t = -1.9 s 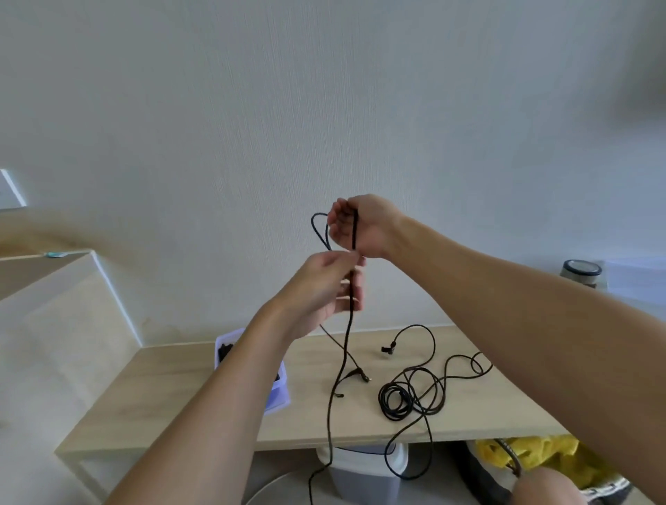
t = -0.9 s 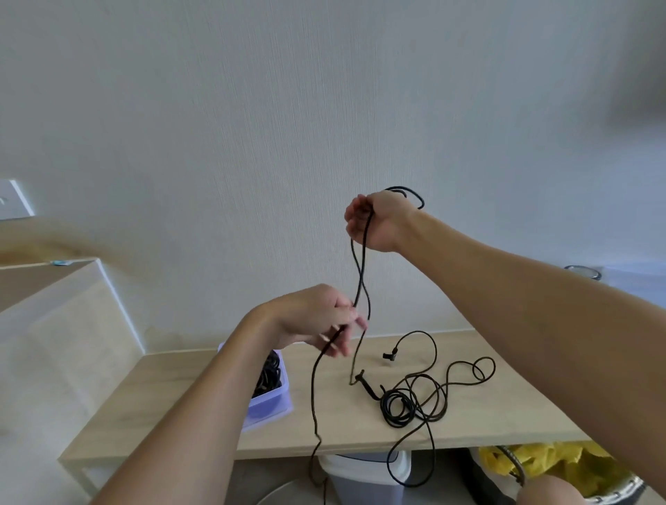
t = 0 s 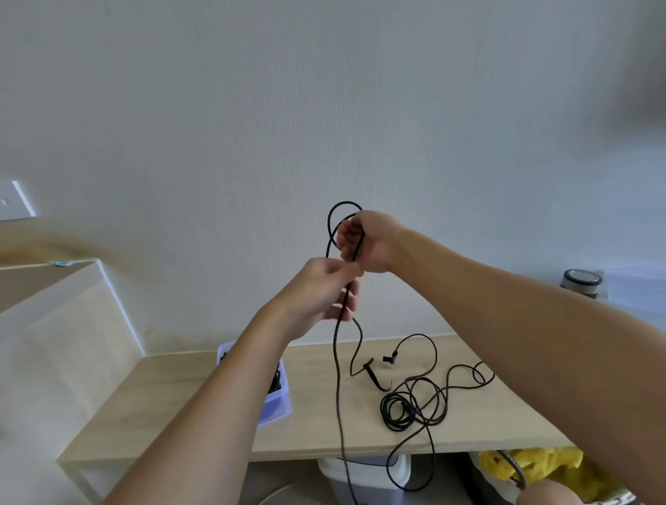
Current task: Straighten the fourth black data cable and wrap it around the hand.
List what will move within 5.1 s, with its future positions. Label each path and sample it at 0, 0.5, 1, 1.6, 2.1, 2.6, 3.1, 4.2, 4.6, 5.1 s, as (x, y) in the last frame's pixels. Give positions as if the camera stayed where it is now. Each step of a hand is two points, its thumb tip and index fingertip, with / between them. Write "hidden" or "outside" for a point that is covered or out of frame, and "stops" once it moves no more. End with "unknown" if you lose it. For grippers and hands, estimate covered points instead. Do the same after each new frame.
black data cable with strap: (357, 248) (355, 240) (361, 247) (356, 249) (362, 258) (362, 266) (375, 279) (395, 325) (377, 361) (352, 367)
left hand: (359, 271)/(363, 282) (353, 261)/(359, 278) (348, 308)/(350, 327) (364, 275)/(366, 288) (350, 276)/(363, 282) (355, 284)/(361, 309) (367, 321)/(369, 342) (373, 329)/(383, 336) (338, 317)/(346, 328) (339, 365)/(355, 341)
right hand: (353, 237)/(347, 228) (353, 225)/(348, 218) (355, 220)/(350, 214) (361, 239)/(358, 234) (356, 243)/(356, 239) (355, 251)/(359, 237) (372, 240)/(369, 230) (356, 292)/(355, 297) (341, 326)/(337, 340) (349, 372)/(348, 382)

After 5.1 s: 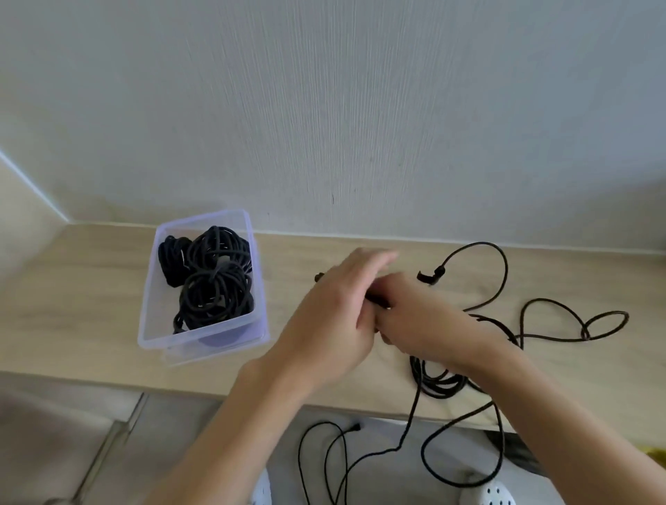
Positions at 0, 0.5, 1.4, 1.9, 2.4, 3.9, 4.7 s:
black data cable with strap: (379, 301) (362, 318) (348, 319) (357, 353) (339, 334) (342, 365) (351, 365)
left hand: (354, 295)/(391, 254) (343, 301)/(365, 293) unknown
right hand: (371, 306)/(368, 327) (368, 312)/(356, 322) (354, 283)/(358, 302) unknown

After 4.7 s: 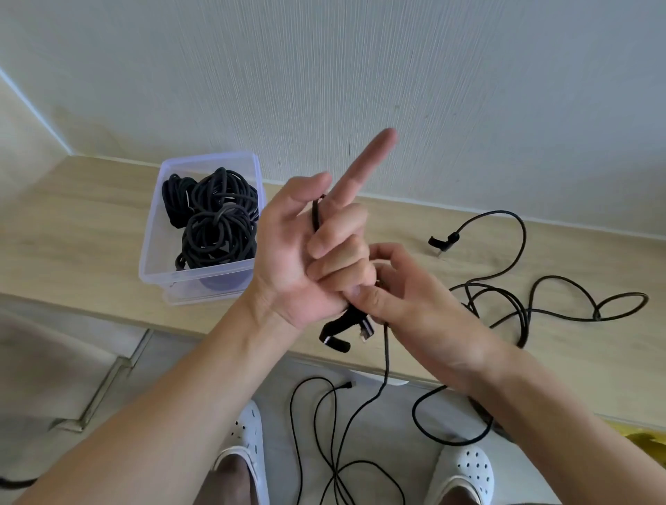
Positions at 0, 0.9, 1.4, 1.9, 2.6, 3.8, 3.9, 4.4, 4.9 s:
black data cable with strap: (356, 314) (390, 349) (356, 261) (354, 294) (393, 304) (394, 287) (390, 280) (349, 283) (394, 286)
left hand: (350, 183)/(402, 150) (416, 223)/(473, 211) (387, 200)/(414, 148) (370, 247)/(385, 176) (430, 322)/(443, 358) (382, 352)/(420, 354) (406, 354)/(491, 331) (362, 273)/(397, 170) (402, 361)/(444, 362)

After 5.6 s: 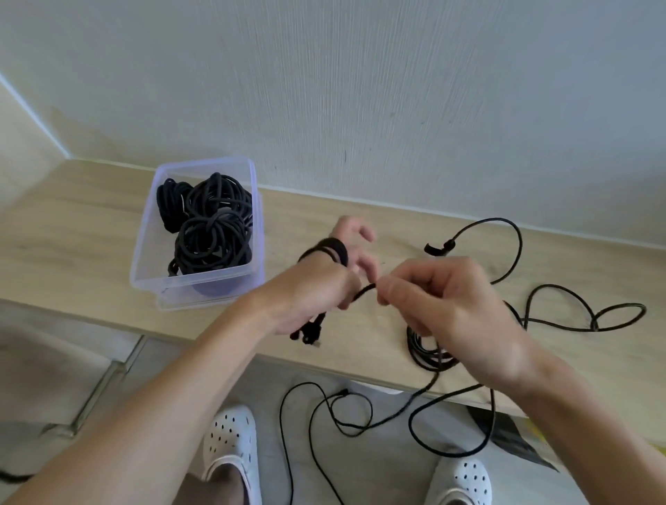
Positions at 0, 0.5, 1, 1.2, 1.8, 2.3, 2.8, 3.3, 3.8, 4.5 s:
black data cable with strap: (332, 252) (372, 285) (330, 236) (323, 250) (350, 254) (333, 272) (364, 264) (329, 240) (368, 293) (352, 260)
left hand: (340, 296)/(379, 244) (394, 359)/(460, 300) (338, 298)/(386, 182) (329, 276)/(344, 273) (359, 285)/(411, 176) (333, 292)/(351, 286) (378, 301)/(448, 199) (376, 287)/(395, 191) (349, 356)/(400, 366) (357, 300)/(429, 205)
right hand: (374, 280)/(380, 309) (388, 202)/(377, 214) (352, 300)/(364, 321) (365, 288)/(372, 311) (365, 269)/(376, 301) (360, 278)/(370, 310) (367, 269)/(373, 293) (355, 287)/(350, 311) (383, 242)/(384, 281) (368, 295)/(369, 318)

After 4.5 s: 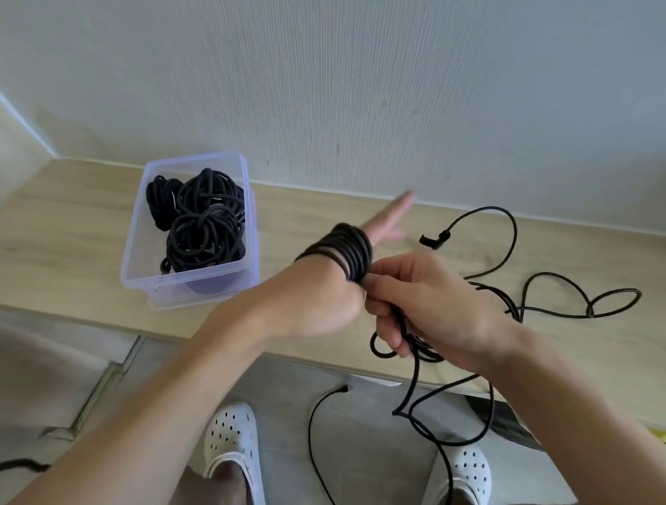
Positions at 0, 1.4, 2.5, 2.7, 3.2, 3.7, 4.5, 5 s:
black data cable with strap: (347, 252) (333, 230) (318, 220) (302, 213) (358, 299) (324, 227) (333, 230) (332, 260)
left hand: (352, 293)/(422, 195) (343, 283)/(375, 174) (335, 259)/(372, 162) (323, 264)/(352, 162) (325, 359)/(338, 366) (338, 277)/(371, 176) (336, 275)/(394, 191) (313, 295)/(353, 303)
right hand: (364, 288)/(364, 310) (358, 274)/(369, 304) (351, 262)/(336, 289) (345, 279)/(336, 302) (396, 221)/(388, 252) (344, 276)/(350, 308) (351, 268)/(351, 295) (357, 262)/(354, 292)

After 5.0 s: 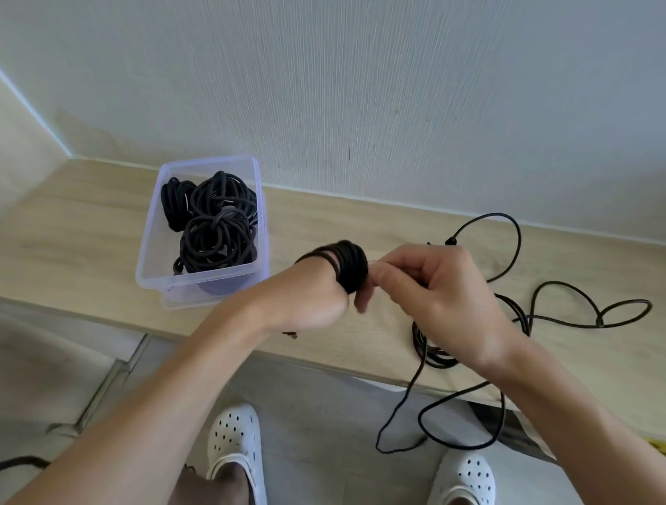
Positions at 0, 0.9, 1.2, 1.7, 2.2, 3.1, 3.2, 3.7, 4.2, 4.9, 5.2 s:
black data cable with strap: (346, 264) (342, 256) (382, 317) (332, 228) (376, 319) (360, 299) (370, 314) (333, 236) (341, 247) (339, 231) (368, 244)
left hand: (325, 298)/(366, 307) (335, 297)/(396, 277) (359, 372)/(384, 376) (341, 270)/(376, 192) (351, 374)/(366, 369) (338, 346)/(363, 341) (347, 368)/(369, 360) (334, 265)/(333, 223) (345, 276)/(355, 237) (380, 206)/(389, 217) (374, 198)/(382, 205)
right hand: (372, 267)/(368, 297) (364, 278)/(365, 303) (380, 258)/(387, 280) (357, 284)/(354, 309) (379, 255)/(383, 281) (374, 258)/(389, 294) (377, 255)/(385, 283) (363, 280)/(353, 296) (368, 269)/(358, 265) (368, 257)/(358, 240) (369, 249)/(383, 214)

